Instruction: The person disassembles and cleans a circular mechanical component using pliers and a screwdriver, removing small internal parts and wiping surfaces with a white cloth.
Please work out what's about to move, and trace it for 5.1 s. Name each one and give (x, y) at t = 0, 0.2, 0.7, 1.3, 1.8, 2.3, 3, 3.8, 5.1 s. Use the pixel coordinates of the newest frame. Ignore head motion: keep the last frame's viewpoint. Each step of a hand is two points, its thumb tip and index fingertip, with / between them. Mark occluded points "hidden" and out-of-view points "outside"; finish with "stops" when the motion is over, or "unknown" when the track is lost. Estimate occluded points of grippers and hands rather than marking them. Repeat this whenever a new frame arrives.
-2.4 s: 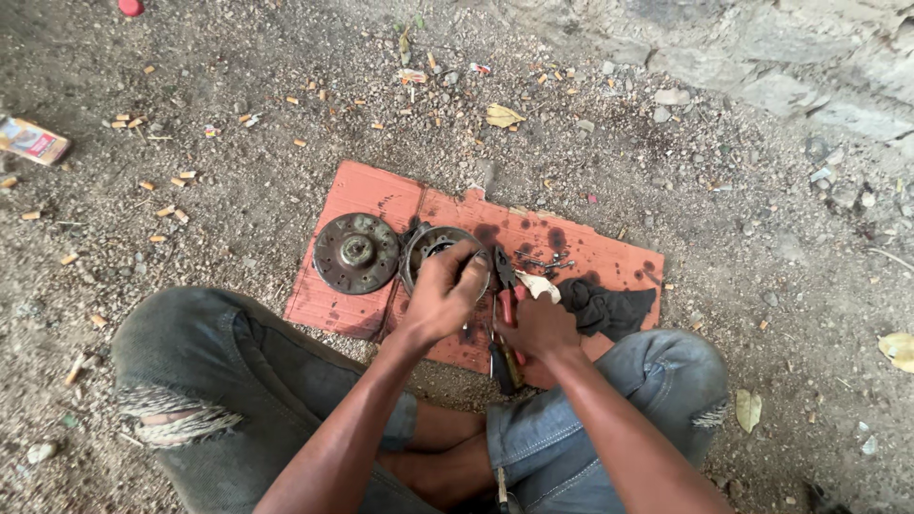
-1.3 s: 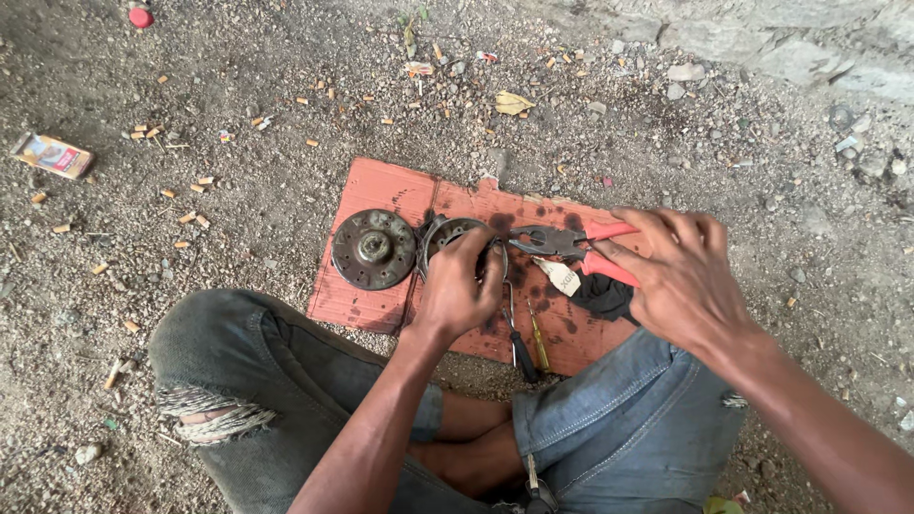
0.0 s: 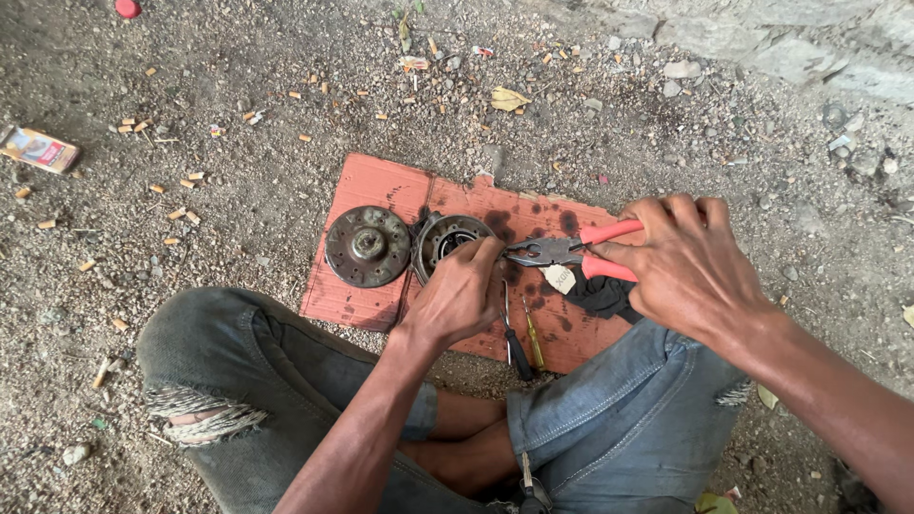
red-handled pliers: (576, 250) (574, 249) (572, 251) (576, 266) (578, 280) (582, 277) (569, 248) (532, 233) (530, 241)
small metal piece: (506, 253) (504, 254) (504, 259) (506, 268) (502, 278) (506, 269) (502, 261) (505, 273) (516, 277)
left hand: (496, 267)/(495, 252) (493, 271)/(490, 257) (488, 283)/(490, 262) (485, 290)/(500, 269) (496, 290)/(500, 291) (500, 273)/(498, 293) (501, 270)/(507, 282) (518, 275)/(520, 290) (521, 285)/(523, 300)
right hand: (652, 273)/(609, 250) (648, 272)/(610, 252) (645, 270)/(602, 252) (641, 286)/(634, 271) (662, 296)/(593, 287) (682, 317)/(591, 290) (565, 289)/(556, 272) (524, 272)/(521, 263) (527, 276)/(532, 268)

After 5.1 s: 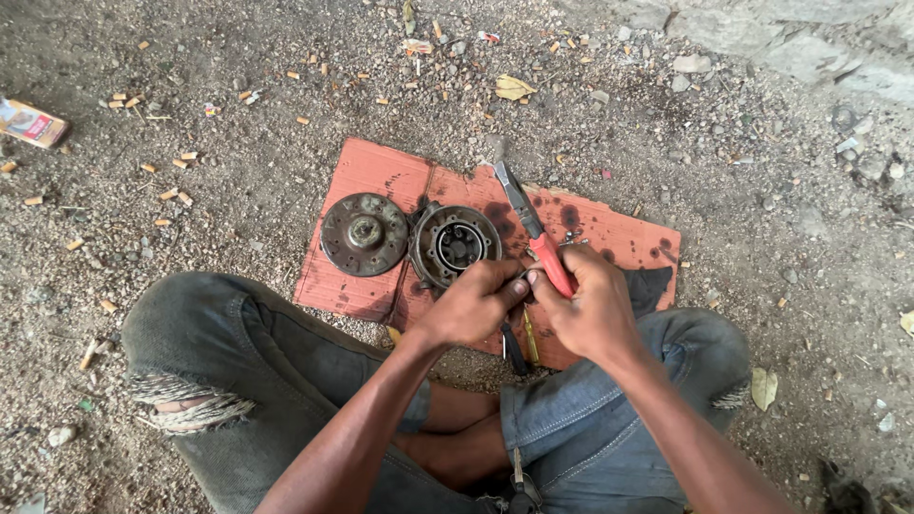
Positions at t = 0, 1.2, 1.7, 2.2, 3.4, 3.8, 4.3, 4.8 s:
red-handled pliers: (538, 238) (586, 246) (587, 244) (588, 253) (591, 258) (595, 267) (576, 255) (544, 267)
small metal piece: (523, 274) (504, 249) (503, 246) (503, 251) (511, 256) (516, 264) hidden hidden
left hand: (528, 282)/(529, 298) (505, 260)/(511, 250) (501, 257)/(508, 254) (498, 266)/(507, 256) (517, 267)/(512, 270) (509, 274)/(521, 260) (466, 232)/(472, 215) (398, 207)/(412, 229)
right hand: (534, 274)/(539, 266) (653, 292)/(606, 250) (667, 283)/(610, 256) (657, 293)/(603, 269) (670, 304)/(589, 270) (634, 294)/(601, 289) (596, 303)/(570, 272) (554, 319)/(553, 305)

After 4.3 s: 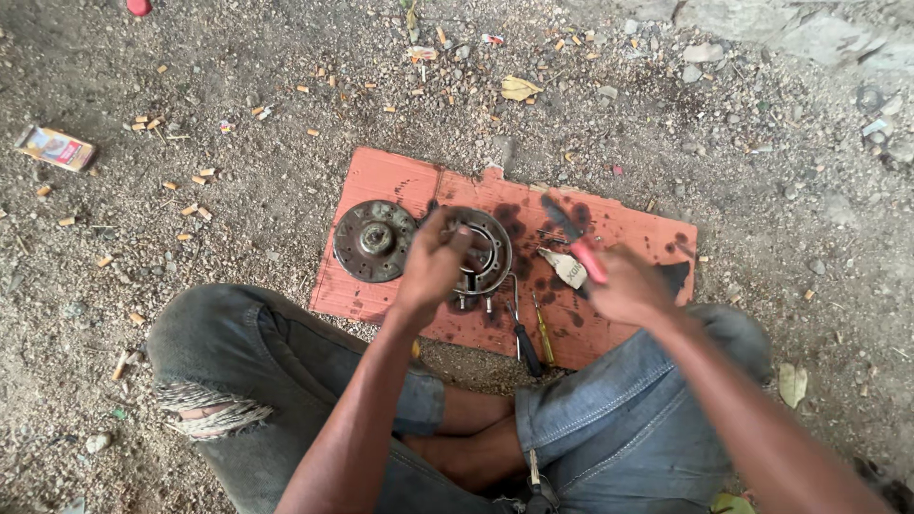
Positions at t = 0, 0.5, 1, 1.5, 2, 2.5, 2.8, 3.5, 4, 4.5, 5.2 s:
red-handled pliers: (577, 243) (548, 257) stops
round metal housing with inner rings: (473, 251) (473, 251) (473, 251) (473, 251) (473, 251) (473, 251) (473, 251) (469, 247) (492, 263) stops
small white cloth: (566, 267) (566, 267) (566, 267) (566, 267) (556, 255) (525, 236) (487, 253) (492, 253) hidden hidden hidden
left hand: (468, 225)/(475, 208) (404, 204)/(418, 224) (437, 232)/(445, 234) (483, 271)/(494, 245) (529, 294)/(529, 284) (418, 221)/(418, 220) (433, 226)/(422, 234) (436, 248)/(429, 266) (428, 240)/(411, 253) (442, 235)/(436, 251) (443, 234)/(436, 250)
right hand: (607, 291)/(581, 261) (568, 309)/(567, 295) (529, 305)/(532, 293) (572, 270)/(584, 250) (550, 251)/(553, 246) (532, 243)/(535, 229) (467, 255)/(478, 253) (479, 237)/(487, 241) (491, 277)/(498, 272) (480, 274)/(487, 267) (482, 276)/(487, 272)

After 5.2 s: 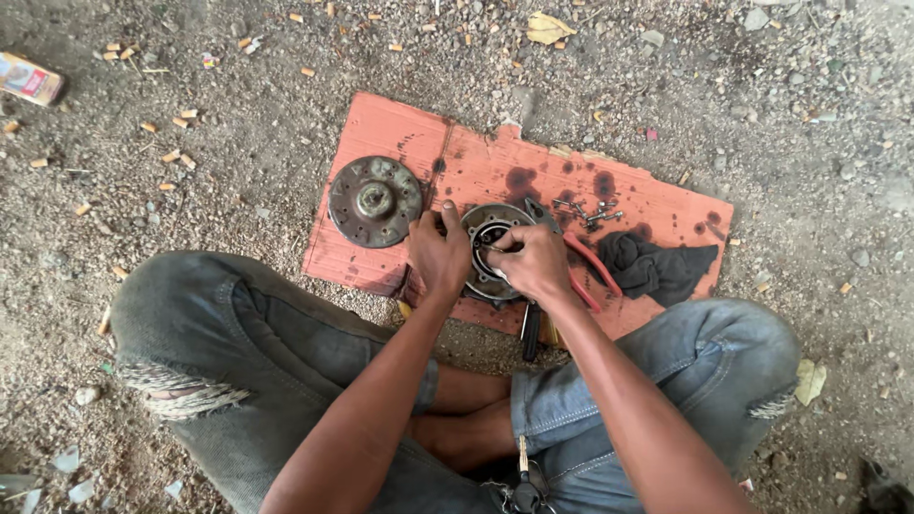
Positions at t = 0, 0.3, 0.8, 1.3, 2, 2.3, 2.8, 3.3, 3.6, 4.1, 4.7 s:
right hand: (489, 255)/(494, 251) (485, 254)/(492, 251) (485, 253)/(493, 249) (483, 252)/(490, 250) (485, 247)/(491, 247) (488, 250)/(492, 249) (483, 248)/(492, 248) (492, 236)/(498, 239) (490, 237)/(497, 240) (489, 242)/(497, 247) (497, 237)/(501, 240)

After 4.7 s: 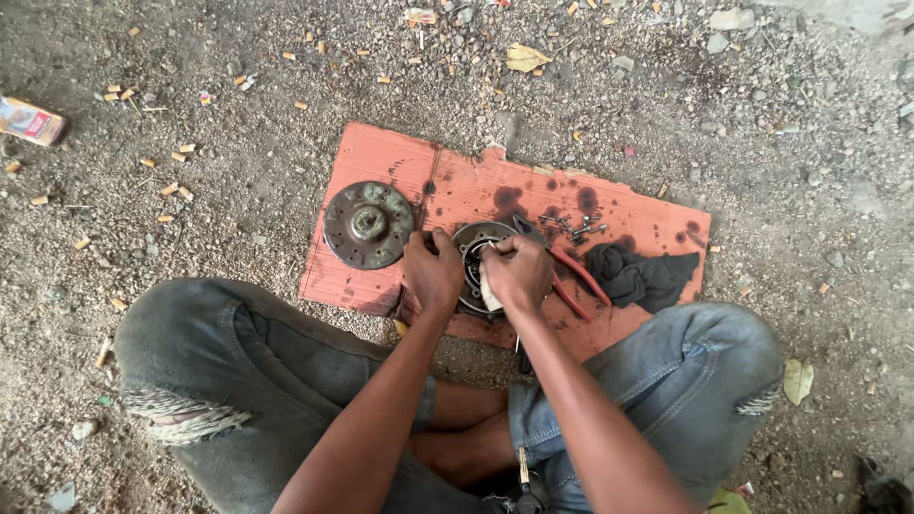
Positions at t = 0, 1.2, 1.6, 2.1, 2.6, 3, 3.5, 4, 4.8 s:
right hand: (491, 250)/(495, 253) (482, 255)/(491, 259) (489, 246)/(497, 250) (485, 249)/(493, 251) (487, 248)/(492, 251) (480, 265)/(486, 264) stops

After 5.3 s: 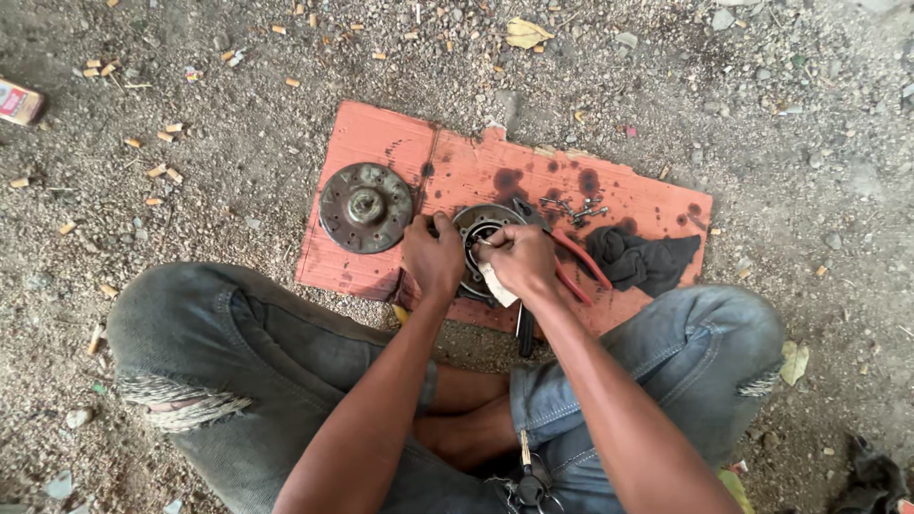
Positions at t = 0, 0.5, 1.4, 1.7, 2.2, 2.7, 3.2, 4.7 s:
small white cloth: (498, 284) (495, 284) (492, 283) (493, 287) (478, 238) (471, 265) (465, 290) (458, 242)
left hand: (442, 214)/(438, 227) (442, 216)/(440, 229) (441, 214)/(435, 224) (440, 215)/(432, 223) (419, 208)/(438, 225) (414, 206)/(433, 218) (420, 208)/(439, 220) (422, 211)/(437, 224)
right hand: (481, 254)/(485, 253) (476, 242)/(484, 250) (479, 245)/(486, 249) (480, 250)/(487, 252) (461, 228)/(475, 224) (468, 221)/(481, 229) (467, 217)/(477, 210) (452, 257)/(471, 203)

